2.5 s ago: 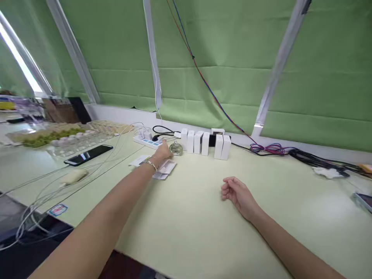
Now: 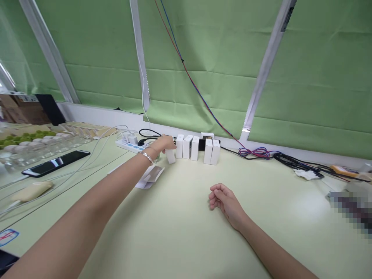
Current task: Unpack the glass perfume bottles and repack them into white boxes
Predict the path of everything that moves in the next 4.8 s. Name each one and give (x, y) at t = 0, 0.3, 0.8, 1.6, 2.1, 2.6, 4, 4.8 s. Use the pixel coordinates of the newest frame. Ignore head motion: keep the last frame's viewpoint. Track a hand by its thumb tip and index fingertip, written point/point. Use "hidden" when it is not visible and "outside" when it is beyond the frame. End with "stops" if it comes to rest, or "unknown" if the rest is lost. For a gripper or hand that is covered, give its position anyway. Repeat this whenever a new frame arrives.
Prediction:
white box with green floral picture: hidden (181, 174) (204, 190) (203, 191) (200, 201) (200, 195) (226, 190) (225, 190)
right hand: (214, 188)/(213, 191) (207, 198)/(209, 191) (209, 201)/(219, 187) (207, 211)/(217, 192) (201, 219)/(216, 190) (202, 214)/(207, 183) (231, 202)/(229, 181) (230, 201)/(228, 180)

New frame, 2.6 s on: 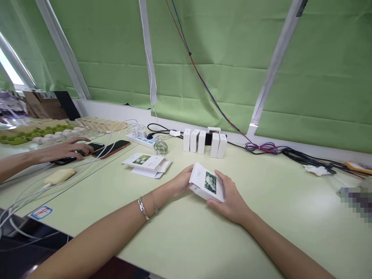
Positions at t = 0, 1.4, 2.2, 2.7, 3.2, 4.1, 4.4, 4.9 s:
white box with green floral picture: (208, 184) (232, 181) (231, 181) (220, 184) (215, 185) (252, 180) stops
white cardboard insert: hidden hidden hidden hidden hidden (209, 185) (207, 184) (223, 184)
round glass perfume bottle: hidden hidden hidden hidden hidden (197, 184) (198, 183) (204, 192)
left hand: (204, 176)/(204, 172) (182, 168)/(187, 167) (181, 164)/(185, 162) (203, 181)/(209, 182) (200, 190)/(205, 185) (196, 188)/(197, 186) (190, 186)/(192, 183) (198, 193)/(199, 190)
right hand: (209, 201)/(214, 173) (237, 192)/(235, 172) (236, 191)/(234, 172) (225, 196)/(224, 173) (218, 200)/(219, 174) (220, 197)/(209, 184) (222, 195)/(205, 188) (209, 199)/(201, 187)

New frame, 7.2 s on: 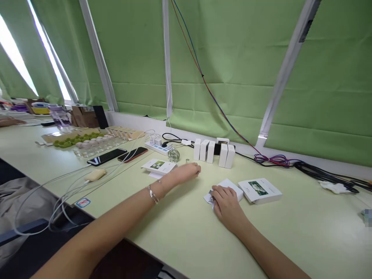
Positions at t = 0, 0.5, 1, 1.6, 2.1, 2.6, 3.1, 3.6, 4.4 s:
white cardboard insert: (226, 192) (227, 191) (224, 193) (226, 195) (212, 195) (221, 199) (214, 201) (212, 198) (210, 176)
round glass perfume bottle: hidden hidden (217, 198) (216, 199) (202, 196) (211, 196) (196, 150) (193, 159) (191, 159)
left hand: (196, 175)/(197, 175) (200, 169)/(200, 165) (213, 201)/(206, 197) (211, 202)/(210, 199) (191, 194)/(193, 192) (197, 185)/(200, 183) (199, 145)/(194, 143) (200, 149)/(198, 146) (211, 175)/(208, 171)
right hand: (218, 201)/(209, 198) (217, 200)/(209, 196) (226, 191)/(220, 186) (224, 193)/(219, 189) (224, 198)/(216, 186) (231, 202)/(217, 189) (231, 204)/(214, 192) (229, 202)/(213, 191) (225, 188)/(223, 187)

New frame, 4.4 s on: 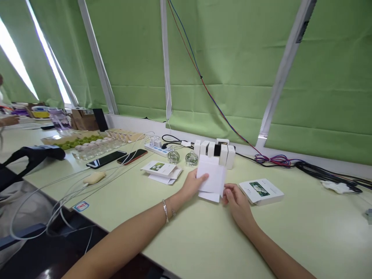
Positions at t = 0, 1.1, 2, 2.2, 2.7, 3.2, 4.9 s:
white box with green floral picture: (261, 191) hidden (232, 191) (235, 189) (222, 210) (212, 211) (145, 181)
white cardboard insert: (211, 177) (212, 196) (143, 196) (139, 197) stops
left hand: (212, 176)/(210, 172) (212, 200)/(215, 192) (147, 199)/(147, 183) (172, 202)/(169, 178) (198, 230)/(212, 219) (204, 249)/(215, 235) (205, 140)/(202, 139)

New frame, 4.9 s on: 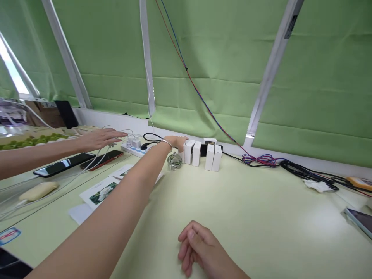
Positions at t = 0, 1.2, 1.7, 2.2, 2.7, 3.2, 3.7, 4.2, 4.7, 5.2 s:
white box with yellow floral picture: (181, 153) (215, 204) (212, 206) (210, 208) (206, 208) (234, 206) (255, 204) stops
white cardboard insert: hidden hidden hidden hidden hidden (211, 205) (209, 208) (210, 208) (206, 187) (199, 189)
round glass perfume bottle with gold neck: hidden hidden hidden hidden hidden (199, 202) (197, 207) (203, 226) (202, 226) (201, 235)
small gold bottle cap: hidden hidden hidden hidden hidden (193, 200) (193, 206) (190, 210) (186, 216) (183, 229)
left hand: (189, 140)/(187, 139) (212, 199)/(204, 186) (212, 203)/(214, 182) (201, 184)/(205, 191) (205, 210)/(210, 205) (201, 210)/(202, 205) (195, 215)/(195, 209) (192, 222)/(197, 211) (191, 190)/(194, 186) (198, 197)/(202, 187)
right hand: (189, 226)/(182, 241) (219, 199)/(232, 191) (216, 206)/(217, 188) (218, 203)/(234, 190) (217, 221)/(206, 196) (248, 222)/(234, 192) (208, 223)/(203, 197) (220, 199)/(219, 192) (207, 219)/(204, 203) (203, 251)/(189, 226)

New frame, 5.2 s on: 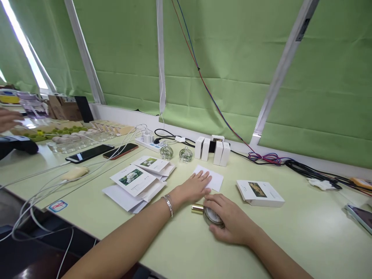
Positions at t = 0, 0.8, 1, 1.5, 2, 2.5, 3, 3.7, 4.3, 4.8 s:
white cardboard insert: (209, 179) (188, 184) stops
round glass perfume bottle with gold neck: (213, 215) (221, 194) (220, 200) (214, 202) (211, 200) (212, 199) (212, 198) (213, 198) (217, 167) (202, 160)
small gold bottle cap: (197, 209) (211, 185) (213, 182) (212, 172) (192, 162) hidden hidden hidden (193, 163) (193, 163)
left hand: (209, 186)/(212, 177) (205, 195)/(210, 192) (218, 189)/(215, 191) (218, 174)/(221, 180) (194, 164)/(194, 160) (199, 162)/(197, 158) (206, 163)/(205, 160) (208, 164)/(205, 163) (197, 185)/(199, 185) (197, 187)/(198, 185)
right hand: (215, 228)/(203, 208) (224, 198)/(219, 187) (227, 193)/(221, 187) (218, 206)/(216, 201) (217, 205)/(212, 198) (218, 205)/(213, 197) (218, 205)/(213, 195) (218, 204)/(213, 195) (219, 169)/(219, 166) (210, 171)/(205, 167)

